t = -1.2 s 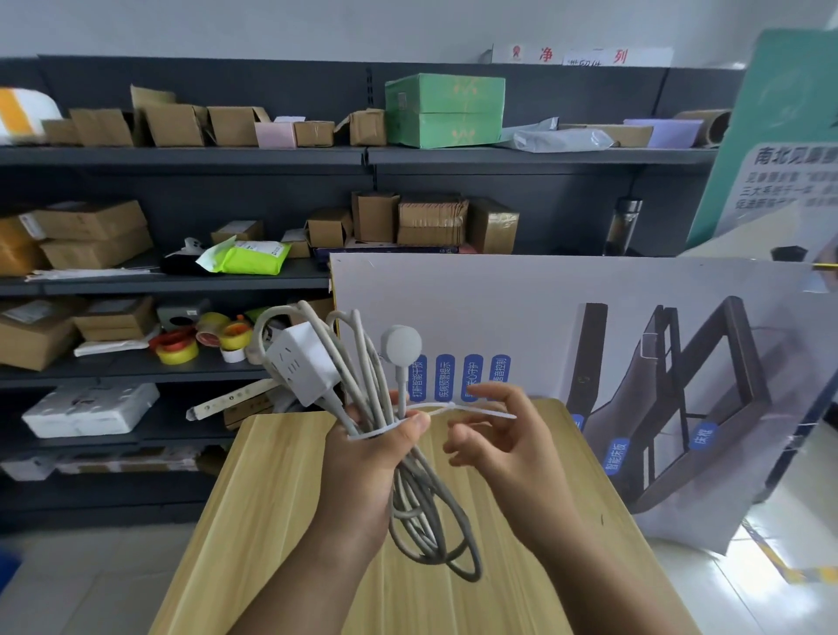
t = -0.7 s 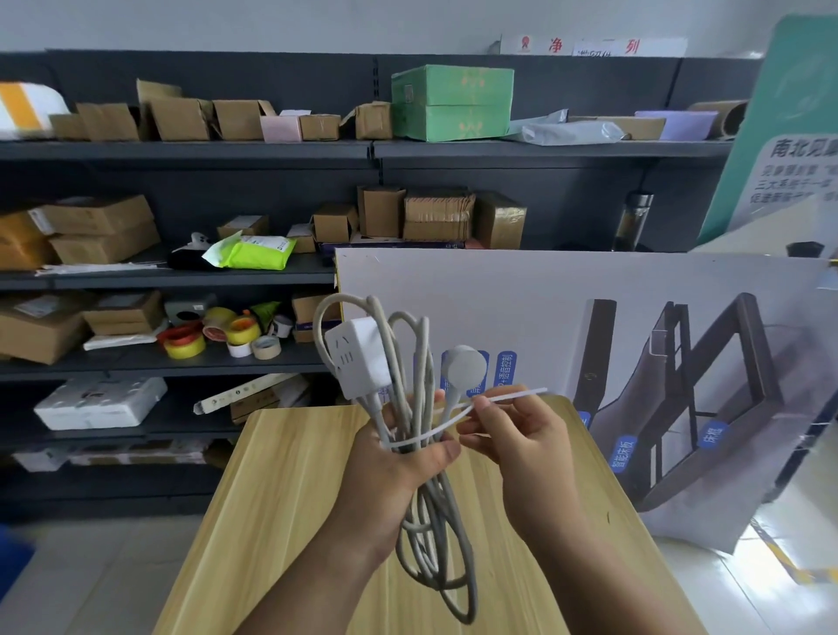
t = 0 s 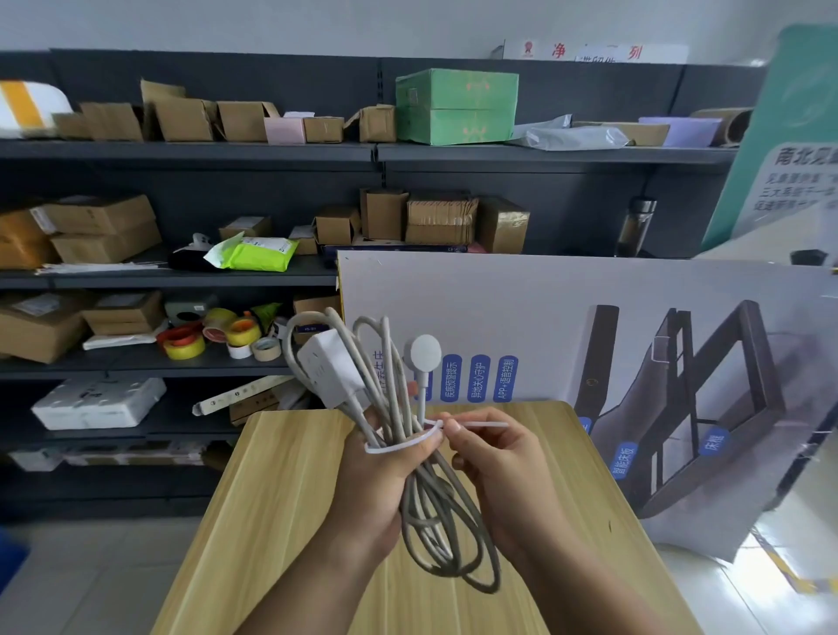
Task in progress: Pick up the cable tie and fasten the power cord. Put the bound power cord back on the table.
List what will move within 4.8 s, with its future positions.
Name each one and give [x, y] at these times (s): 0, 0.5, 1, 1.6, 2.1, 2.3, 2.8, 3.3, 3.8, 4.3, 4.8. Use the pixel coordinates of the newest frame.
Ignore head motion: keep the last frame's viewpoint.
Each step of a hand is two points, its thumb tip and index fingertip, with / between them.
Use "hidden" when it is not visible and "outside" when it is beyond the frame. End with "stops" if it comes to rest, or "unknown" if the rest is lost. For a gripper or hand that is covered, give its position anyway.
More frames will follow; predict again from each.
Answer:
coiled grey power cord: [406, 445] [402, 442] [391, 434] [399, 433] [408, 433] [399, 431] [394, 418] [402, 457] [427, 470] [439, 510] [442, 603]
white cable tie: [439, 426] [435, 430] [453, 413] [474, 408] [485, 404] [479, 393] [397, 471] [353, 520] [380, 545] [425, 600] outside
left hand: [439, 433]/[430, 402] [434, 434]/[427, 415] [427, 425]/[411, 395] [428, 413]/[426, 398] [426, 409]/[431, 400] [421, 398]/[419, 387] [371, 373]/[400, 371] [355, 428]/[389, 428] [359, 464]/[382, 461] [362, 469]/[365, 475] [378, 568]/[374, 582]
right hand: [445, 423]/[440, 431] [439, 431]/[442, 445] [503, 414]/[499, 417] [531, 391]/[530, 394] [552, 379]/[554, 384] [529, 384]/[512, 388] [474, 455]/[447, 444] [490, 453]/[483, 445] [516, 471]/[507, 461] [517, 493]/[506, 483] [497, 584]/[487, 566]

